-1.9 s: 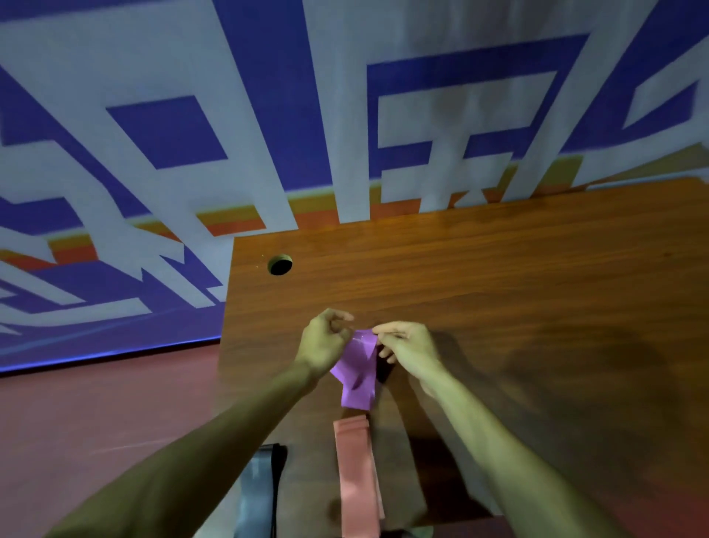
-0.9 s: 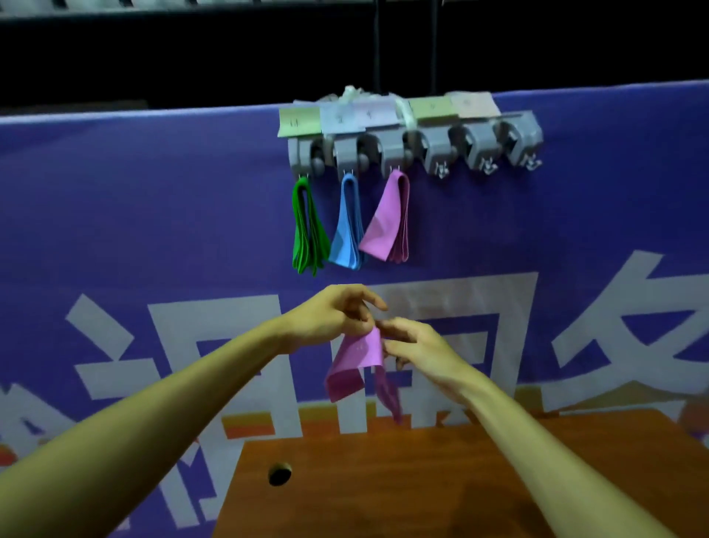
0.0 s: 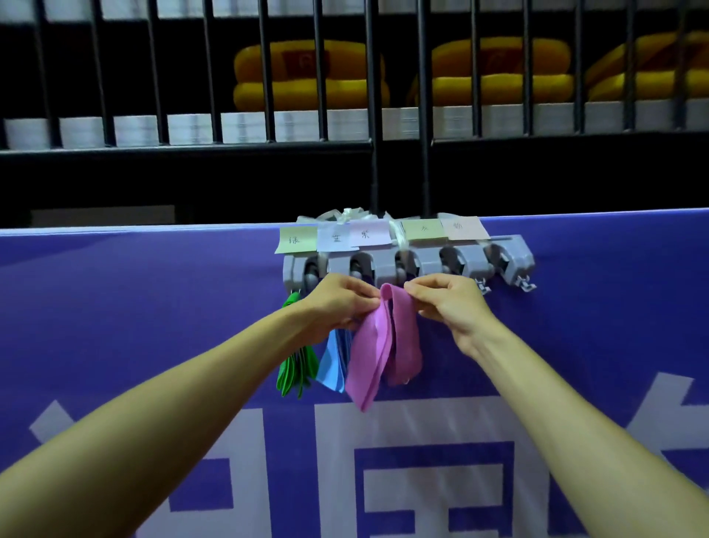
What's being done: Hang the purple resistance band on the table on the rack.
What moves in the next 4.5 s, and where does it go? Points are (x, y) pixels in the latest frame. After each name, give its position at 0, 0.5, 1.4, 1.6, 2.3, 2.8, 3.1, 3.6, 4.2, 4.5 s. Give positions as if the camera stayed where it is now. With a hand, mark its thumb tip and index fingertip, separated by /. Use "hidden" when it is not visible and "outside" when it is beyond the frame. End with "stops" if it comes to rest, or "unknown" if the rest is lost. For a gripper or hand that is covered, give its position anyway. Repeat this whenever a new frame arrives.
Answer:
purple resistance band: (382, 338) (387, 318) (387, 334) stops
left hand: (377, 305)/(384, 307) (367, 283)/(377, 285) (377, 290)/(378, 285) (373, 296)/(373, 289) (331, 466)/(333, 468) outside outside outside outside outside
right hand: (403, 289)/(403, 289) (396, 278)/(398, 275) (413, 300)/(400, 291) (423, 317)/(407, 307) (362, 486)/(356, 476) outside unknown

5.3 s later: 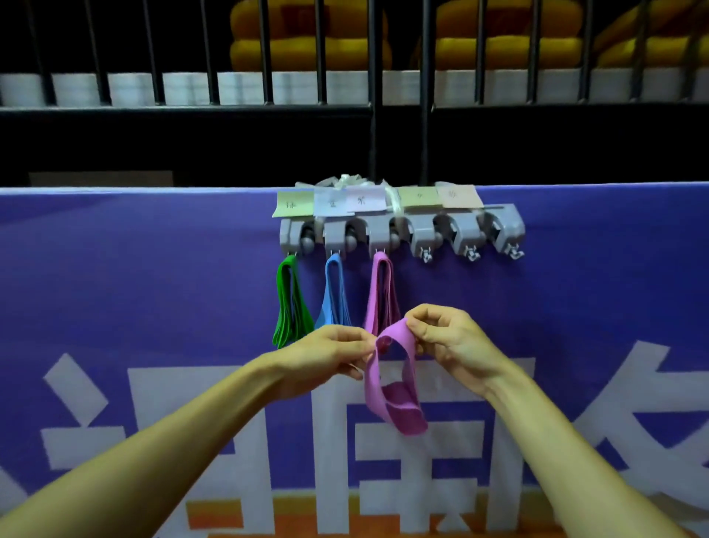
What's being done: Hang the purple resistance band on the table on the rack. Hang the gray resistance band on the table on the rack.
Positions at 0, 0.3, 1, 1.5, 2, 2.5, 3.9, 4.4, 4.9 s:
purple resistance band: (394, 379) (385, 332) (379, 283) (387, 284) (385, 297) stops
left hand: (376, 351)/(384, 359) (373, 309)/(380, 316) (369, 244)/(372, 254) (366, 248)/(365, 257) (370, 255)/(371, 261) (352, 265)/(363, 260) outside unknown
right hand: (404, 322)/(401, 329) (413, 301)/(414, 307) (398, 239)/(395, 242) (397, 251)/(392, 256) (396, 263)/(389, 269) (403, 278)/(390, 273) outside unknown

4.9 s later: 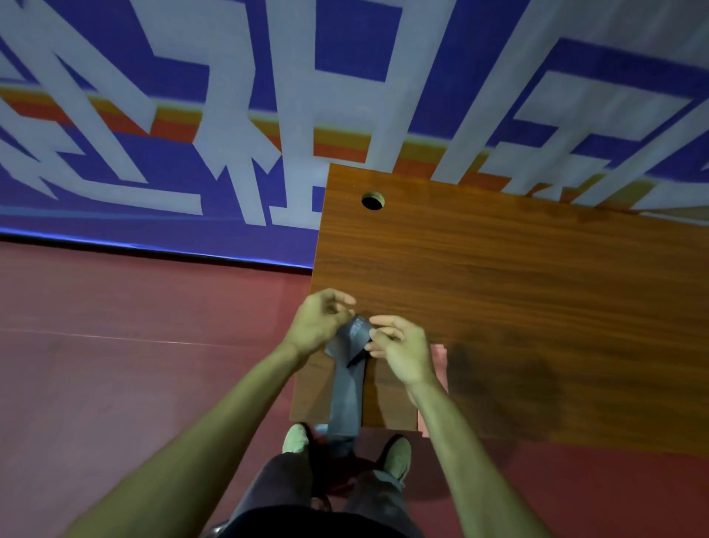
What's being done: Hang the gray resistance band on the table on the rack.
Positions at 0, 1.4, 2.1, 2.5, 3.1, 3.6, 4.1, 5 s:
gray resistance band: (350, 342) outside outside outside outside outside outside outside
left hand: (350, 313)/(353, 306) outside outside outside outside outside outside (352, 271)/(360, 266)
right hand: (375, 336)/(371, 326) outside outside outside outside outside outside (411, 279)/(406, 277)

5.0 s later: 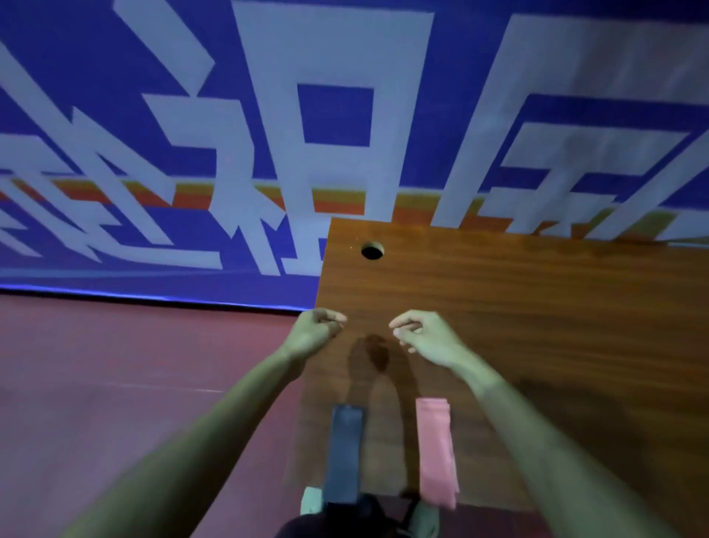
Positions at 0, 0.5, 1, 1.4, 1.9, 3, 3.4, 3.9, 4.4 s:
gray resistance band: (345, 454) (340, 452) (348, 423) (408, 351) outside outside outside outside outside
left hand: (337, 328)/(345, 323) (324, 419)/(334, 412) (346, 390)/(349, 384) (408, 321)/(426, 307) outside outside outside outside outside

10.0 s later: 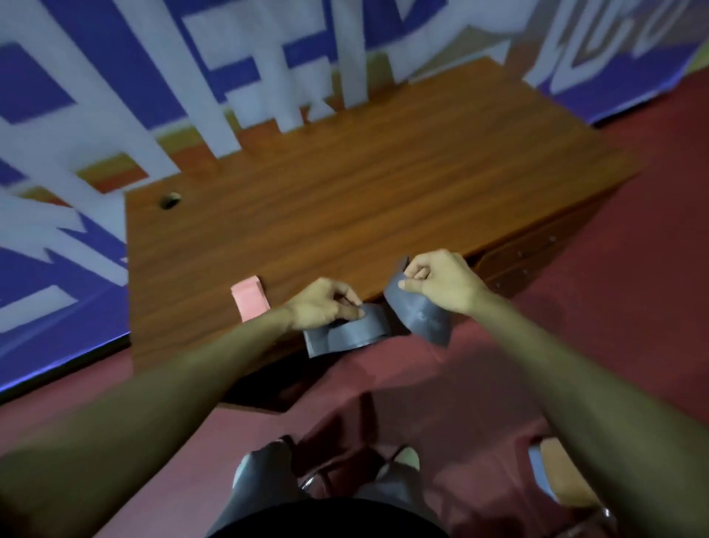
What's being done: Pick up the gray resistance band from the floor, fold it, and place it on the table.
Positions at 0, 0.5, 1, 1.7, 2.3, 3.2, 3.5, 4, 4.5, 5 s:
gray resistance band: (418, 310) (257, 230) (145, 218) (183, 183) (159, 58) outside outside outside outside outside
gray resistance band: hidden hidden (157, 306) (160, 268) (160, 268) hidden hidden hidden hidden hidden
right hand: (397, 284)/(403, 282) (250, 216)/(254, 211) (145, 202)/(144, 197) (181, 166)/(187, 162) (181, 10)/(200, 36) outside outside outside outside outside

